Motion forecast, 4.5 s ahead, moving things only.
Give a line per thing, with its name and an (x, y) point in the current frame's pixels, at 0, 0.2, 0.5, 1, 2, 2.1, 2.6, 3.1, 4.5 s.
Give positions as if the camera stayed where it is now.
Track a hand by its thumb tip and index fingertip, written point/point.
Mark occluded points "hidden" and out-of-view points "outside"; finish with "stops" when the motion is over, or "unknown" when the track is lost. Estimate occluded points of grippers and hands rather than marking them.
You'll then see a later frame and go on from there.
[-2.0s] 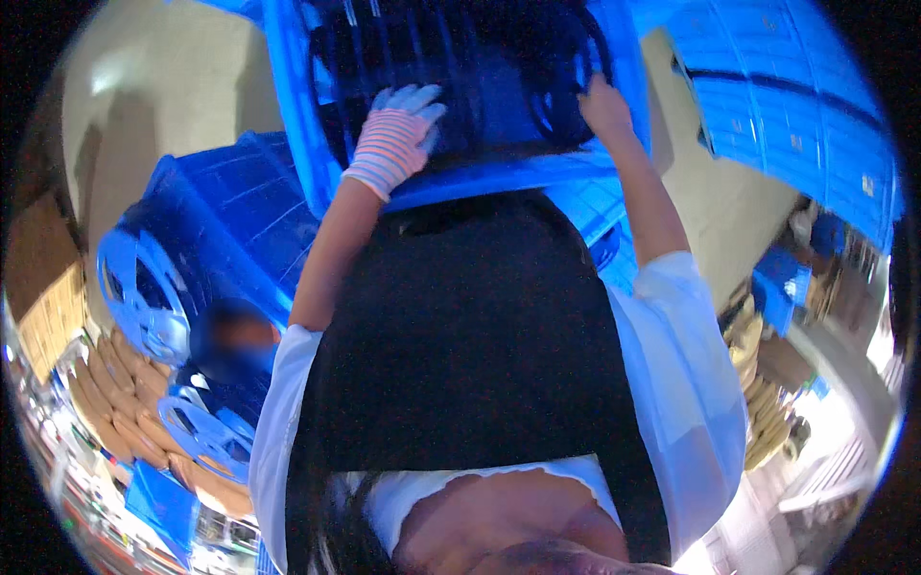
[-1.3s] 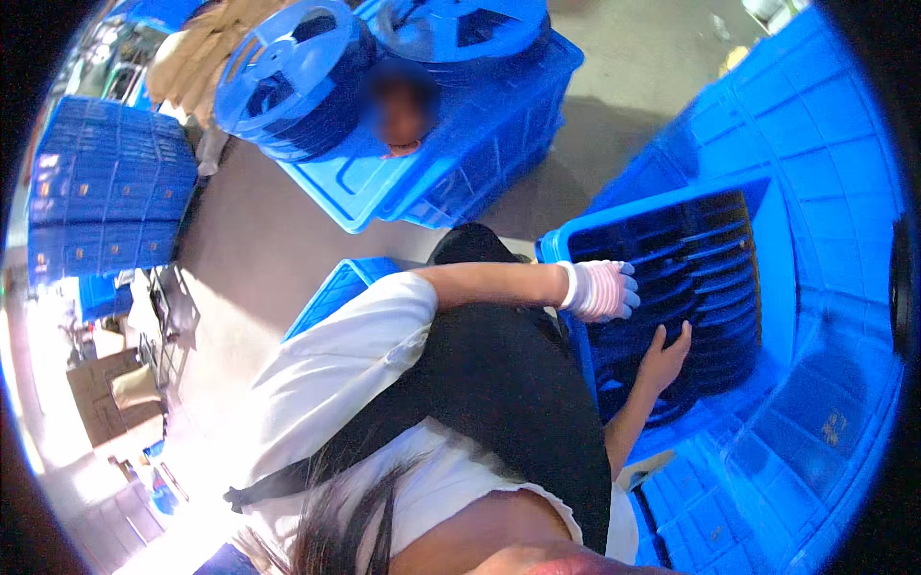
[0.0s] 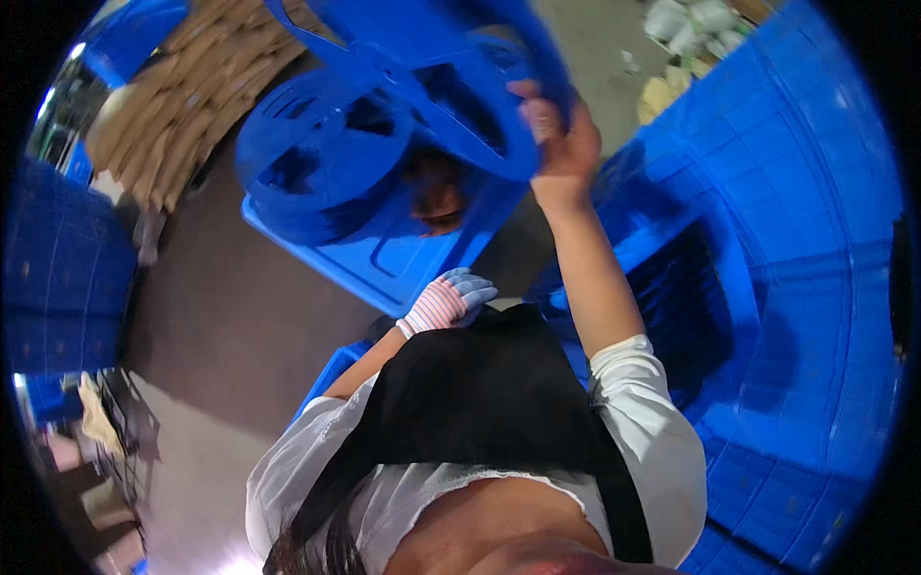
blue plastic reel: (410, 75) (558, 129) (623, 222) (637, 249) (682, 210) (683, 208) (636, 234) (625, 237) (602, 320)
left hand: (476, 305)/(494, 291) (498, 281)/(509, 261) (545, 189)/(584, 198) (598, 242)/(612, 245) (649, 167)/(660, 185) (647, 159)/(659, 173) (624, 126)/(646, 137) (622, 141)/(643, 141) (664, 222)/(672, 234)
right hand: (526, 109)/(517, 97) (703, 222)/(678, 198) (699, 319)/(693, 301) (719, 339)/(706, 319) (757, 310)/(764, 297) (757, 305)/(767, 295) (763, 287)/(764, 271) (750, 298)/(741, 272) (669, 409)/(681, 386)

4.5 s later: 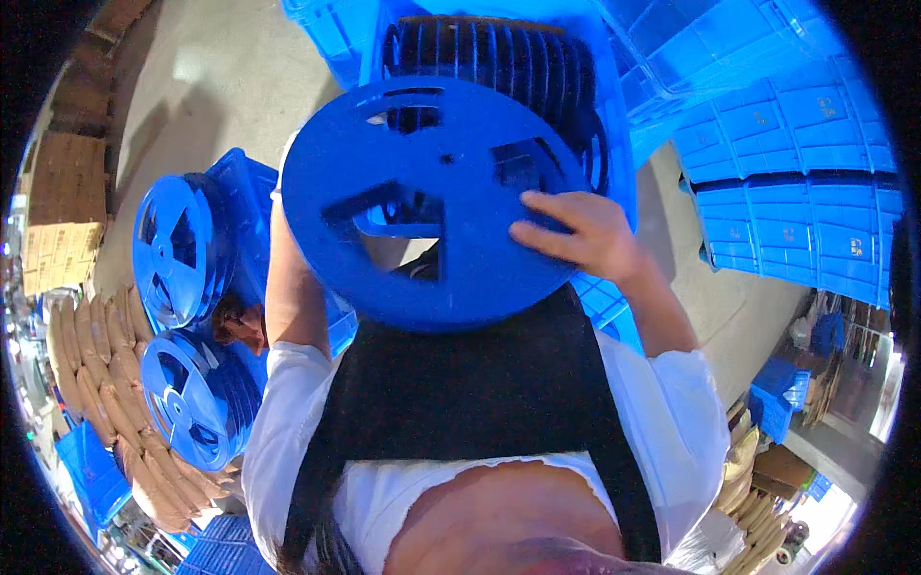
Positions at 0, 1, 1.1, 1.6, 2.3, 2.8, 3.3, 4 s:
blue plastic reel: (443, 194) (532, 145) (523, 159) (513, 166) hidden hidden hidden hidden
blue plastic reel: (176, 402) (176, 402) (176, 402) (176, 402) (176, 402) (187, 407) (160, 363) (266, 166)
left hand: (317, 119)/(345, 103) (492, 183)/(496, 163) (492, 182)/(493, 163) (479, 184)/(478, 165) (315, 323)/(283, 311) (335, 383)/(311, 377) (216, 411)/(206, 381) (202, 285)/(205, 242)
right hand: (558, 234)/(524, 219) (555, 155)/(557, 156) (525, 165)/(533, 157) (511, 175)/(521, 166) (293, 237)/(263, 228) (194, 363)/(193, 364) (179, 234)/(178, 249) (390, 109)/(369, 102)

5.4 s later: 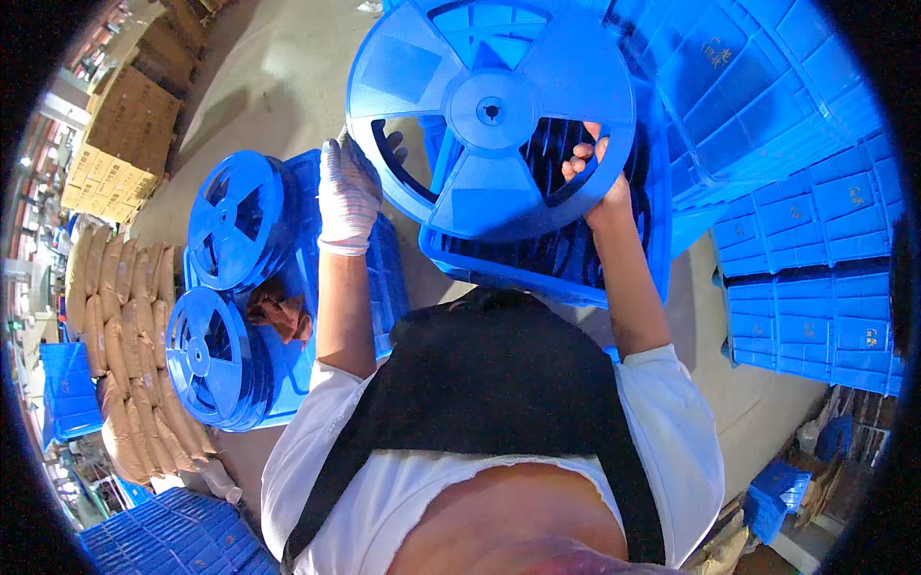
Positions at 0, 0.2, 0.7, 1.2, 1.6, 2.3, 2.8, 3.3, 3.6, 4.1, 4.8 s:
blue plastic reel: (491, 111) (515, 112) (674, 194) (617, 199) (583, 235) hidden hidden hidden hidden hidden hidden
blue plastic reel: (199, 354) (199, 354) (199, 354) (199, 354) (199, 354) (199, 354) (199, 354) (191, 373) (211, 294) (338, 214) (452, 119)
left hand: (326, 141)/(367, 117) (348, 139)/(387, 119) (508, 221)/(514, 199) (505, 233)/(512, 212) (502, 233)/(510, 216) (478, 235)/(490, 211) (348, 362)/(325, 347) (344, 395)/(320, 384) (240, 400)/(230, 374) (257, 292)/(268, 266) (283, 172)/(308, 145)
right hand: (608, 141)/(587, 124) (642, 149)/(623, 127) (737, 253)/(727, 243) (653, 222)/(644, 217) (580, 233)/(584, 229) (603, 203)/(612, 182) (285, 300)/(257, 294) (210, 343)/(204, 343) (242, 194)/(232, 205) (434, 145)/(418, 149) (584, 163)/(567, 151)

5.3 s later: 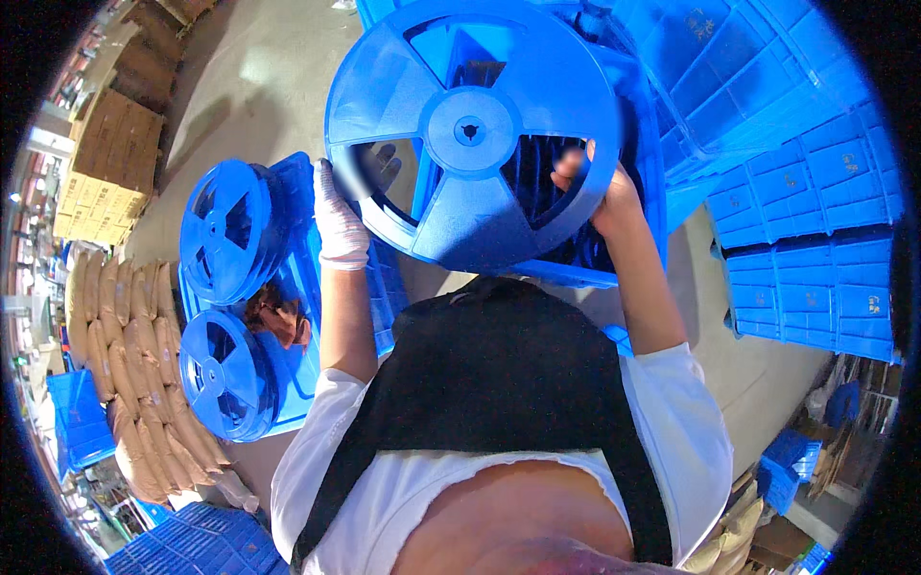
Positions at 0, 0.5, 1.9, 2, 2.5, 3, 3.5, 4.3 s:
blue plastic reel: (469, 131) (617, 117) (599, 217) (598, 217) hidden hidden hidden hidden
blue plastic reel: (216, 374) (216, 374) (216, 374) (216, 374) (216, 374) (216, 374) (213, 384) (314, 171)
left hand: (318, 163)/(352, 136) (427, 158)/(431, 138) (472, 202)/(478, 186) (473, 203)/(479, 187) (461, 224)/(469, 194) (353, 366)/(326, 355) (361, 405)/(333, 399) (227, 281)/(239, 245)
right hand: (594, 143)/(577, 149) (721, 179)/(710, 183) (591, 210)/(600, 204) (591, 210)/(601, 203) (601, 176)/(609, 156) (297, 313)/(269, 313) (231, 355)/(227, 355) (429, 102)/(416, 111)

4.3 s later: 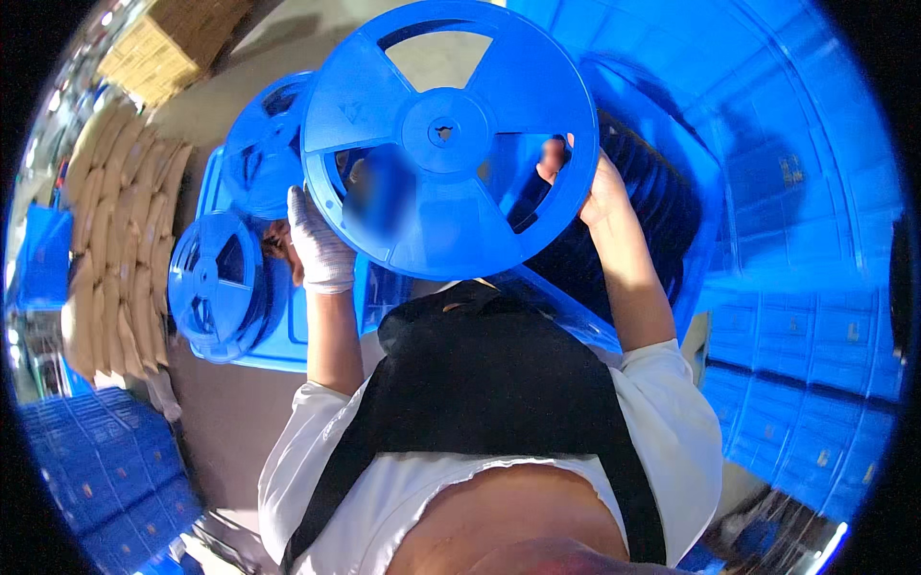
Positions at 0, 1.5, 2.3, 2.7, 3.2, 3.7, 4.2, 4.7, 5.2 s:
blue plastic reel: (445, 132) (706, 286) (639, 297) (640, 299) (642, 297) (641, 298) (642, 297) (641, 297) (652, 294)
left hand: (292, 190)/(321, 160) (539, 218)/(556, 201) stops
right hand: (574, 133)/(558, 133) (717, 333)/(711, 326) (630, 296)/(638, 293) (634, 308)/(636, 303) (636, 299)/(640, 301) (635, 296)/(638, 301) (635, 303)/(643, 296) (634, 301)/(642, 294) (653, 287)/(660, 286)

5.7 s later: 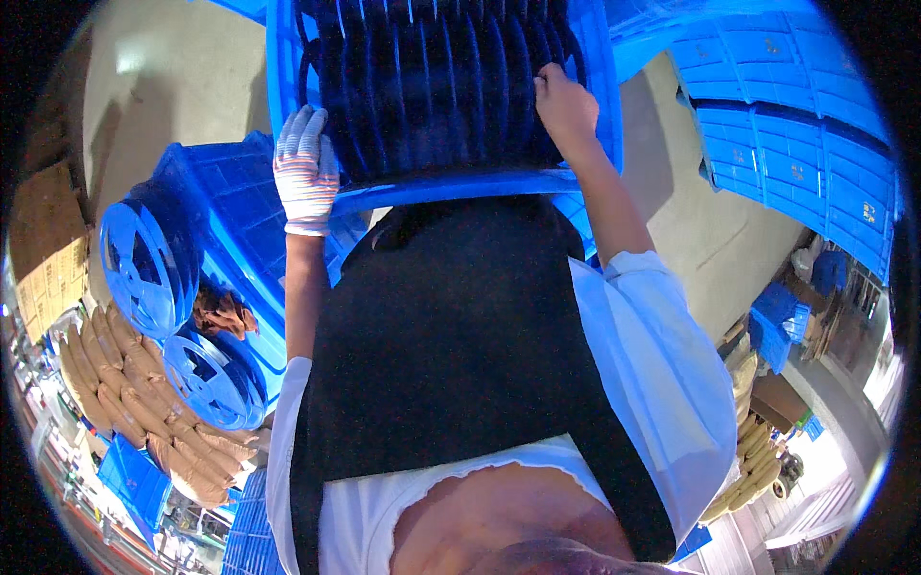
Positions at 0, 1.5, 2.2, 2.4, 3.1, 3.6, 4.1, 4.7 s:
blue plastic reel: (547, 86) (608, 46) (552, 93) (552, 96) (547, 97) (551, 81) outside (178, 382)
left hand: (322, 135)/(324, 111) (498, 121)/(524, 101) (483, 128)/(489, 97) (484, 121)/(486, 96) (480, 110)/(485, 86) (425, 181)/(416, 153) (376, 286)/(355, 279) (403, 385)/(384, 390)
right hand: (536, 80)/(545, 78) (695, 58)/(683, 38) (548, 75)/(548, 37) (548, 72)/(553, 48) (542, 80)/(551, 61) (531, 76)/(539, 53) unknown

